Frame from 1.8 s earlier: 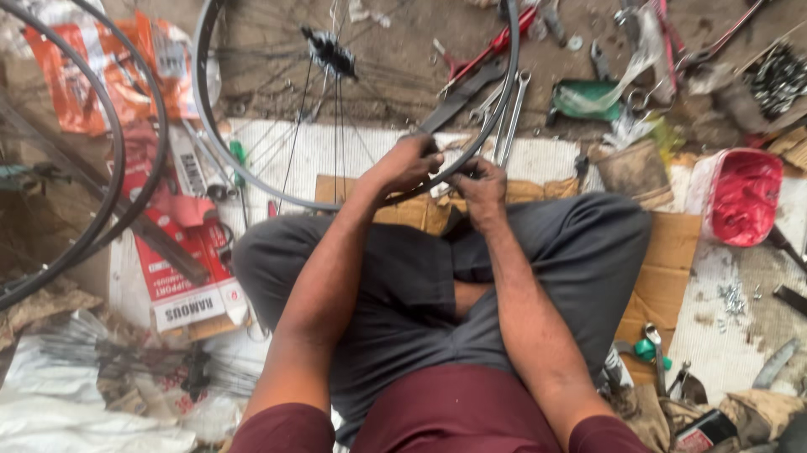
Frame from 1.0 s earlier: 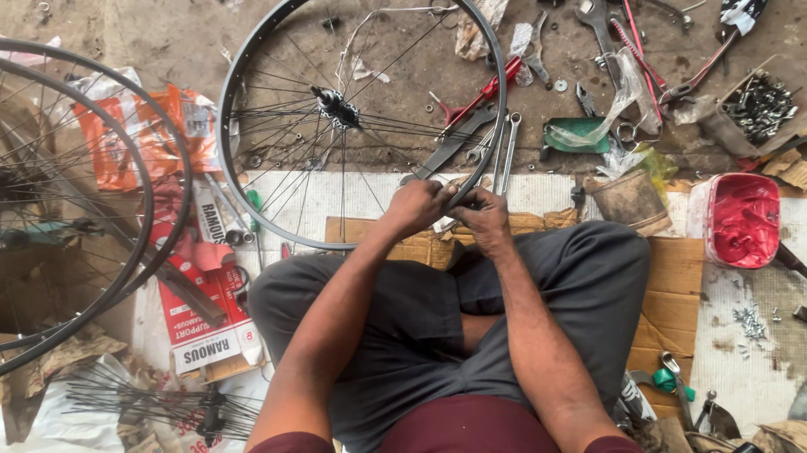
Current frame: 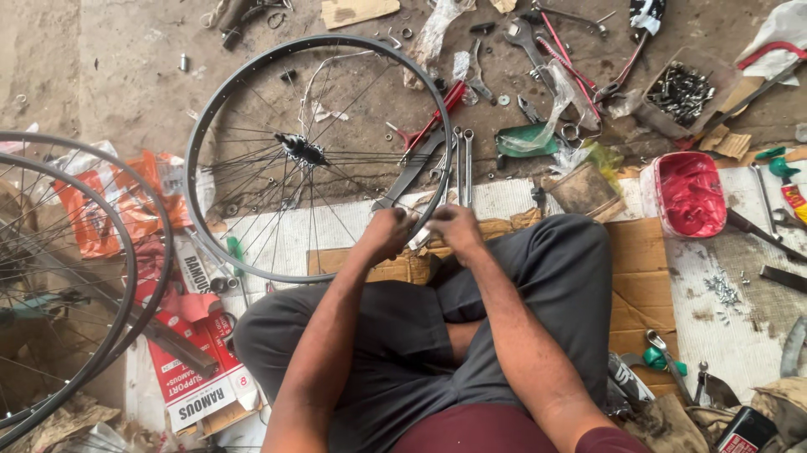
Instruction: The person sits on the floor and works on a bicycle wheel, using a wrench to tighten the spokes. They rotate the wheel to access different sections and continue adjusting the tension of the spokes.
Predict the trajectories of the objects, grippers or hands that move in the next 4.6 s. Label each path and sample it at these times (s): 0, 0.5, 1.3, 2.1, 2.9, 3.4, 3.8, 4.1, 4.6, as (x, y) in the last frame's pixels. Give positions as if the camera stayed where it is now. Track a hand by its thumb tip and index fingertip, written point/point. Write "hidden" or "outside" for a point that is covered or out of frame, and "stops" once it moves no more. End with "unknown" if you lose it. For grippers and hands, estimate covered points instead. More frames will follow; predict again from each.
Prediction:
grey-rimmed bicycle wheel: (318, 156) (319, 159) (315, 156) (335, 144) (326, 181) (324, 186) (319, 158) (320, 142) (322, 147)
handful of small metal spoke nipples: hidden (462, 219) (461, 210) (451, 221) (440, 232) (431, 233) (440, 223) stops
left hand: (415, 216)/(406, 234) (411, 220)/(402, 231) (366, 239)/(363, 229) (393, 227)/(389, 229) (398, 212)/(392, 211) (399, 211)/(391, 209) (406, 216)/(390, 213) (410, 216)/(402, 222) (414, 216)/(410, 224)
right hand: (429, 228)/(430, 222) (463, 197)/(461, 194) (457, 191)/(458, 187) (453, 201)/(456, 197) (419, 230)/(424, 225) (408, 233)/(414, 229) (415, 230)/(422, 224) (419, 232)/(421, 224) (423, 228)/(422, 222)

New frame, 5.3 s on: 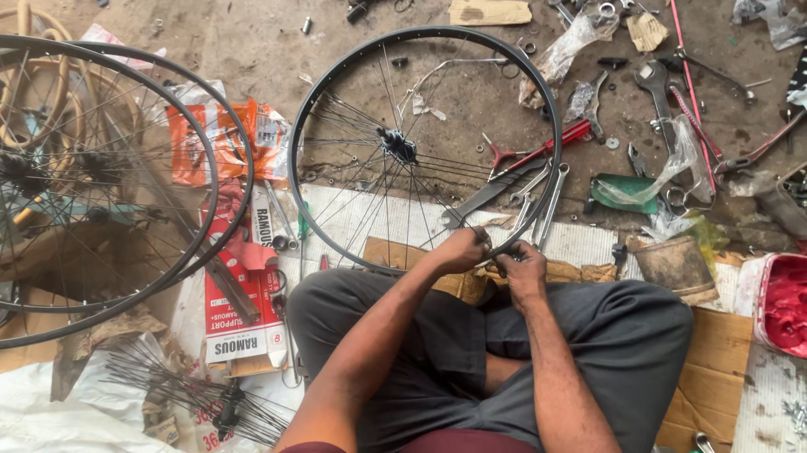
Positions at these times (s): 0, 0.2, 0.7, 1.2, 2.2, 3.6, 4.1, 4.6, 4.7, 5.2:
grey-rimmed bicycle wheel: (421, 151) (423, 150) (422, 145) (424, 148) (407, 150) (416, 191) (407, 197) (425, 149) (426, 144) (419, 150)
handful of small metal spoke nipples: (518, 257) (520, 256) (519, 253) (520, 253) hidden (473, 276) (479, 270) (499, 270) stops
left hand: (489, 242)/(485, 243) (494, 241)/(479, 246) (492, 241)/(486, 243) (493, 242)/(479, 245) (447, 262)/(443, 264) (445, 245)/(443, 252) (457, 241)/(451, 249) (475, 234)/(470, 240) (475, 233)/(470, 239) (484, 239)/(479, 246)
right hand: (498, 256)/(500, 250) (497, 255)/(500, 250) (497, 253)/(500, 249) (497, 255)/(500, 251) (503, 257)/(505, 252) (448, 274)/(455, 270) (458, 262)/(465, 262) (481, 261)/(488, 259) (479, 262)/(485, 259) (483, 257)/(490, 253)

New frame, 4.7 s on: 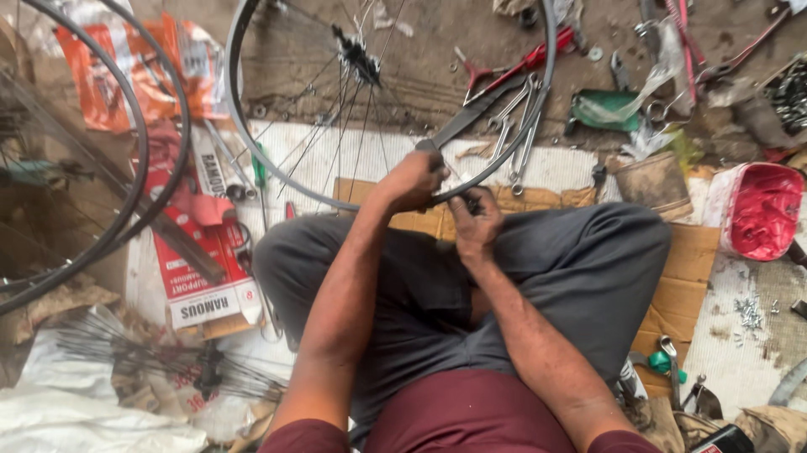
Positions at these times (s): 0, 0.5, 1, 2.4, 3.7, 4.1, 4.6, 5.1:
grey-rimmed bicycle wheel: (387, 63) (379, 72) (382, 66) (386, 70) (382, 73) (384, 72) (382, 63) (375, 98)
handful of small metal spoke nipples: (474, 206) (478, 205) (480, 201) (492, 194) (493, 194) (491, 197) (499, 196) (506, 196)
left hand: (451, 167)/(446, 174) (461, 174)/(455, 182) (462, 175)/(457, 182) (472, 167)/(461, 175) (473, 169)/(469, 176) (476, 169)/(470, 179) (471, 162)/(459, 173) (454, 177)/(452, 181)
right hand: (455, 199)/(462, 195) (460, 193)/(466, 188) (462, 192)/(469, 187) (470, 187)/(474, 181) (473, 189)/(476, 181) (471, 190)/(478, 180) (466, 187)/(476, 178) (513, 175)/(511, 168)

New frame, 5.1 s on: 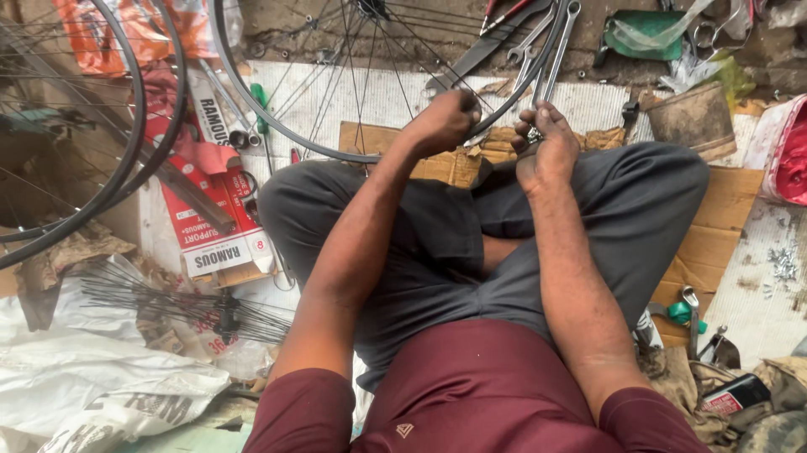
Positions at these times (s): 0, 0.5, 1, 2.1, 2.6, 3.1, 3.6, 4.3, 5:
grey-rimmed bicycle wheel: (388, 19) (384, 3) outside (329, 4) (349, 1) (368, 2) outside outside outside
handful of small metal spoke nipples: (533, 136) (542, 127) (541, 124) hidden (407, 1) (479, 87) (547, 169) (541, 165) (535, 146)
left hand: (476, 114)/(474, 119) (478, 114)/(470, 124) (423, 138)/(414, 139) (374, 57)/(352, 34) (378, 58)/(373, 41) (408, 47)/(397, 41) (465, 101)/(467, 105) (487, 102)/(474, 103) (495, 100)/(481, 102)
right hand: (543, 112)/(541, 103) (559, 102)/(556, 98) (560, 97)/(551, 95) outside outside (461, 106)/(457, 107) (555, 146)/(551, 136) (549, 133)/(545, 127) (546, 129)/(542, 116)

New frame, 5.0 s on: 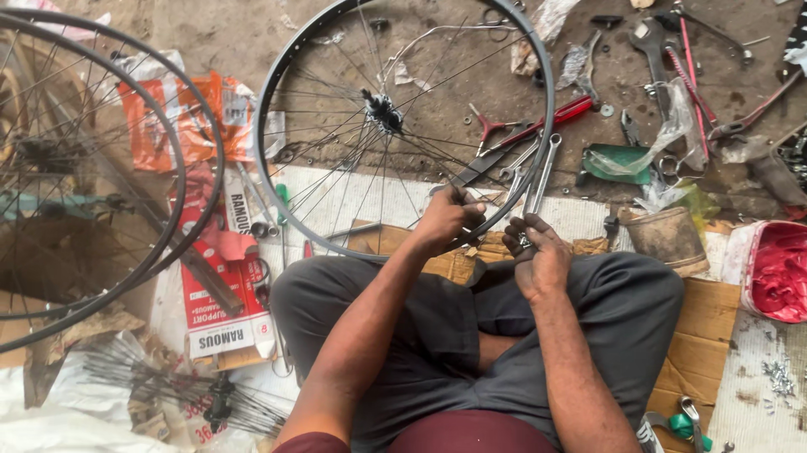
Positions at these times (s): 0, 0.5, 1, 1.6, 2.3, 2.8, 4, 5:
grey-rimmed bicycle wheel: (401, 118) (404, 115) (404, 116) (404, 121) (407, 122) (408, 127) (401, 129) (396, 138)
handful of small metal spoke nipples: (525, 243) (514, 256) (513, 254) (523, 238) (517, 238) hidden hidden (523, 243)
left hand: (485, 202)/(473, 204) (484, 200)/(474, 201) (487, 200)/(479, 204) (486, 200)/(478, 205) (486, 202)/(478, 208) (489, 220)/(476, 221) (484, 216)/(470, 219) (481, 215)/(465, 237)
right hand: (532, 228)/(528, 218) (514, 227)/(513, 225) (516, 227)/(514, 225) (499, 228)/(506, 221) (489, 230)/(503, 226) (491, 231)/(500, 225) (489, 232)/(494, 225) (532, 225)/(527, 218)

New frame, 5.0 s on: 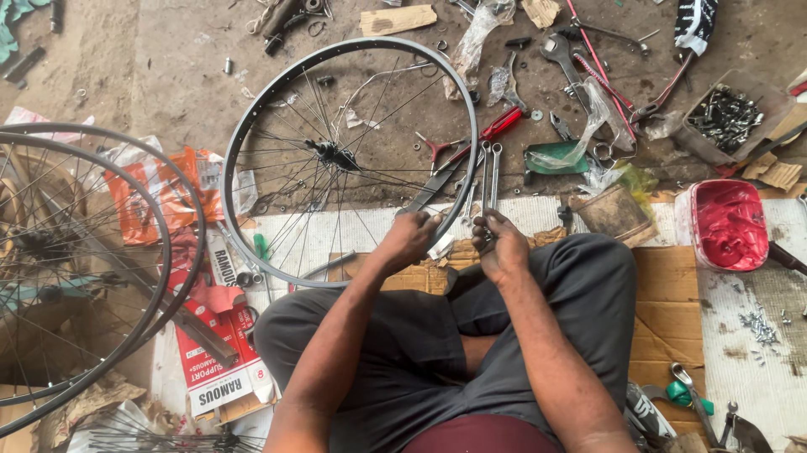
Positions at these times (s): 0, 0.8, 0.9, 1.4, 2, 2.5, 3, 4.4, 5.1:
grey-rimmed bicycle wheel: (348, 160) (358, 157) (359, 157) (364, 158) (422, 160) (393, 176) (380, 189) (379, 177) (387, 164)
handful of small metal spoke nipples: (488, 237) (492, 234) (489, 233) (479, 235) (502, 239) (498, 247) (495, 256) (489, 251) (496, 254)
left hand: (438, 217)/(430, 240) (413, 245)/(407, 240) (422, 228)/(418, 237) (422, 229)/(416, 232) (454, 244)/(447, 247) (449, 226)/(442, 231) (452, 229)/(441, 230) (451, 227)/(441, 228) (456, 236)/(448, 240)
right hand: (492, 218)/(487, 212) (488, 211)/(494, 207) (484, 212)/(493, 207) (476, 212)/(476, 207) (502, 214)/(503, 210) (497, 228)/(497, 219) (476, 250)/(480, 243) (461, 251)/(471, 246) (469, 260)/(474, 253)

